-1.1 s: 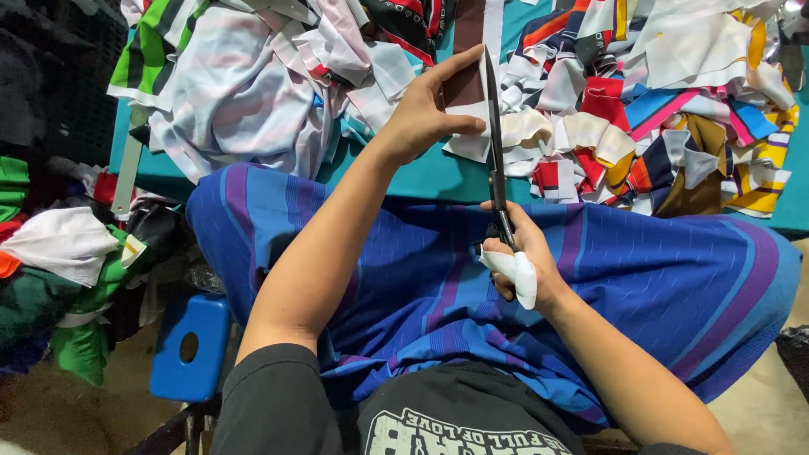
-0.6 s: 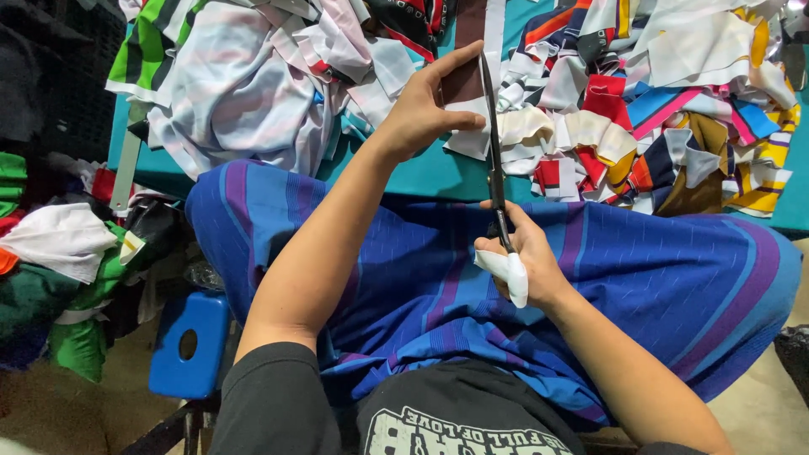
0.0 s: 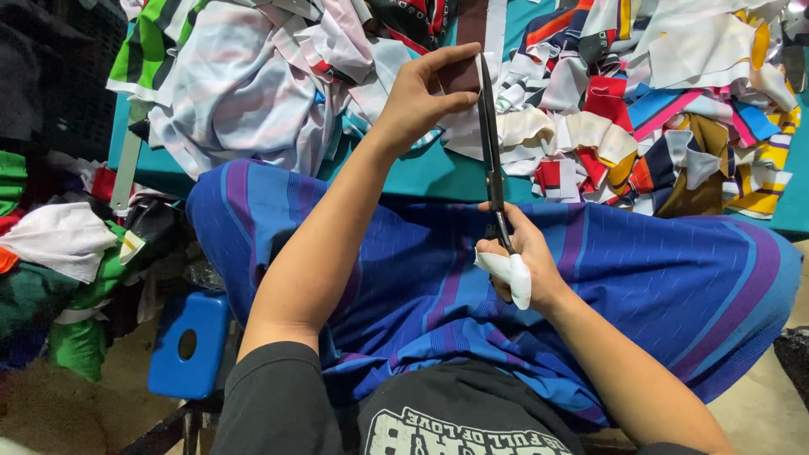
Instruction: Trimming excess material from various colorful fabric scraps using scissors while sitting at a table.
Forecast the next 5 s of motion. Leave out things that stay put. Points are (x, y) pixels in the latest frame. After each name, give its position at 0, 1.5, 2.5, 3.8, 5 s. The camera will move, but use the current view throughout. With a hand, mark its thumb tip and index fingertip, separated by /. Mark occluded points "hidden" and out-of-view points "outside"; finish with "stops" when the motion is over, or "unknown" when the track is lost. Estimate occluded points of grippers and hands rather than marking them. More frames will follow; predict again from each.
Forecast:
left hand: (477, 101)/(479, 48) (487, 121)/(481, 47) (489, 113)/(482, 51) stops
right hand: (477, 241)/(479, 212) (481, 238)/(482, 210) (491, 229)/(487, 203) (485, 232)/(484, 208) (481, 235)/(483, 210)

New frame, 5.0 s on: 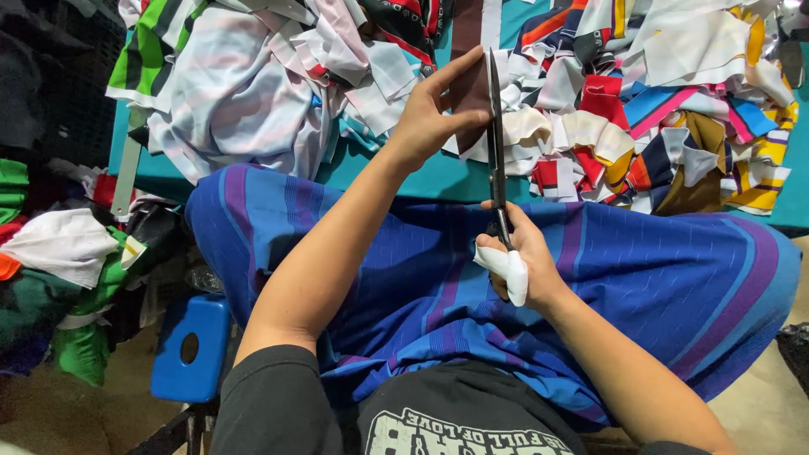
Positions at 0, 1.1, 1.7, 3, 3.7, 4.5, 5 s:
brown fabric scrap with white edge: (473, 99) (471, 98) (472, 99) (463, 105) (457, 111) (462, 101) (464, 102)
left hand: (488, 116)/(479, 51) (488, 120)/(478, 50) (487, 120)/(478, 51) (460, 78)/(452, 96) (453, 67)/(472, 57) (480, 116)/(472, 51) (484, 118)/(473, 51)

